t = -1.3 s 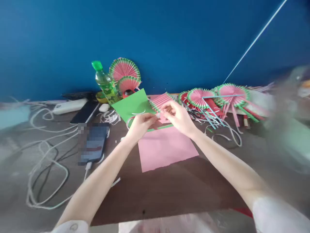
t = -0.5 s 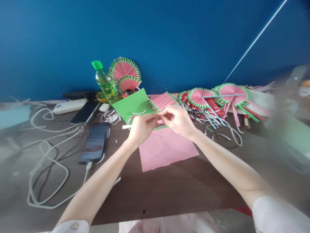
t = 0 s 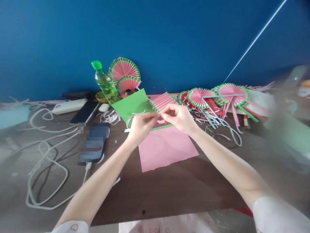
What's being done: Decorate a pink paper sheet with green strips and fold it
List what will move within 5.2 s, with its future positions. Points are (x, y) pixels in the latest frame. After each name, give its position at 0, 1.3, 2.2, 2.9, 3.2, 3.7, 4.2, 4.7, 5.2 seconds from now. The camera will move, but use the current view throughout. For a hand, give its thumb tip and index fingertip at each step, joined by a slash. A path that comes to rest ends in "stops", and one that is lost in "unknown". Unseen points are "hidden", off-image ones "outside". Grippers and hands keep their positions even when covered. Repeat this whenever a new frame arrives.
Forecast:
light green paper strip: (143, 122) (147, 127) (145, 124) (145, 124) (145, 125) (145, 128) (143, 130) (137, 133) (135, 134)
left hand: (159, 118)/(161, 119) (161, 122)/(159, 127) (156, 117)/(157, 121) (159, 119)/(158, 125) (159, 119)/(159, 126) (162, 122)/(159, 131) (160, 123)/(156, 130) (158, 130)/(156, 136) (157, 126)/(154, 130)
right hand: (162, 116)/(162, 118) (168, 114)/(166, 117) (169, 117)/(156, 116) (162, 120)/(163, 120) (162, 119)/(164, 120) (164, 122)/(166, 123) (163, 119)/(163, 115) (164, 127)/(165, 127) (175, 115)/(172, 114)

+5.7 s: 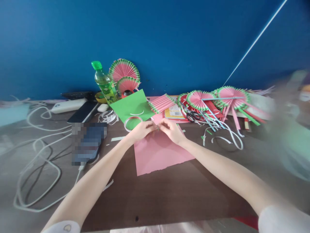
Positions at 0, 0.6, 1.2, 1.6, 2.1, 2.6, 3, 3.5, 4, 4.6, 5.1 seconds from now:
light green paper strip: (136, 133) (136, 134) (136, 134) (135, 134) (137, 134) (137, 134) (138, 134) (142, 126) (151, 120) (151, 121) (155, 120)
left hand: (158, 128)/(155, 132) (155, 127)/(154, 126) (158, 128)/(155, 131) (155, 128)/(155, 131) (157, 129)/(156, 131) (157, 129)/(156, 131) (156, 130)/(158, 132) (147, 122)/(148, 125) (111, 109)/(115, 112) (135, 115)/(141, 114) (144, 122)/(143, 123)
right hand: (158, 125)/(160, 128) (159, 125)/(160, 129) (159, 127)/(161, 133) (160, 128)/(161, 134) (161, 128)/(161, 134) (161, 128)/(162, 134) (161, 130)/(162, 135) (164, 123)/(164, 128) (170, 119)/(170, 122) (169, 120)/(166, 123) (171, 117)/(168, 122)

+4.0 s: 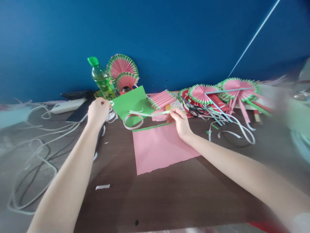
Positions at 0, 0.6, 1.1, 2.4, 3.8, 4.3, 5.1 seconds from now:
light green paper strip: (150, 115) (150, 116) (154, 114) (170, 117) (170, 118) (170, 116) (171, 115)
left hand: (108, 105)/(112, 108) (133, 110)/(140, 109) (143, 118)/(142, 119) (155, 122)/(155, 124) (155, 122)/(159, 124) (129, 114)/(129, 115) (140, 119)/(141, 121)
right hand: (170, 113)/(170, 117) (169, 114)/(166, 117) (171, 110)/(168, 116) (160, 119)/(161, 123) (161, 119)/(161, 124) (163, 116)/(163, 119) (164, 114)/(164, 116)

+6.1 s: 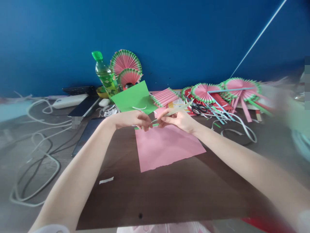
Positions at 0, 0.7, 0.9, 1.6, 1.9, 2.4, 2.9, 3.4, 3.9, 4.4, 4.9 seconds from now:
light green paper strip: (169, 115) (163, 120) (163, 121) (167, 128) stops
left hand: (148, 126)/(150, 130) (144, 127)/(147, 125) (143, 126)/(144, 127) (146, 129)/(145, 130) (146, 129)/(144, 129) (147, 130)/(141, 130) (146, 130)/(141, 130) (146, 130)/(141, 130) (146, 130)/(141, 130) (145, 130)/(140, 130) (146, 130)/(136, 128)
right hand: (162, 120)/(160, 119) (175, 118)/(174, 115) (175, 119)/(176, 117) (182, 131)/(183, 129) stops

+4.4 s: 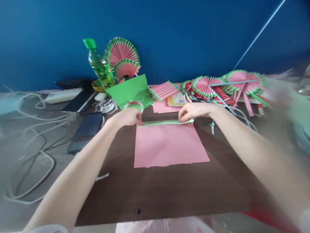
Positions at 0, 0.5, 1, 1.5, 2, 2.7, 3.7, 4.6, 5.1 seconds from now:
left hand: (143, 125)/(138, 125) (144, 125)/(134, 124) (137, 124)/(131, 126) (149, 123)/(146, 127) (154, 124)/(145, 125) (157, 123)/(165, 116) (163, 123)/(166, 126) (161, 125)/(165, 126) (164, 125)/(164, 127)

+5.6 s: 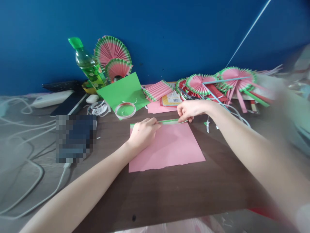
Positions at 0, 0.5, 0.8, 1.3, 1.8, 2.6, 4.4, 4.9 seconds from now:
green paper sheet: (124, 95) (124, 95) (124, 95) (124, 95) (124, 95) (124, 95) (109, 79) (110, 106)
left hand: (157, 126)/(159, 128) (156, 126)/(160, 127) (155, 126)/(159, 128) (156, 127)/(159, 128) (149, 125)/(159, 125) (141, 124)/(142, 123) (95, 73)/(81, 60) (88, 60)/(101, 78)
right hand: (179, 124)/(183, 117) (183, 124)/(185, 119) (184, 122)/(193, 117) (178, 118)/(190, 114) (195, 118)/(200, 116) (179, 122)/(181, 117) (196, 91)/(191, 90) (197, 102)/(194, 100)

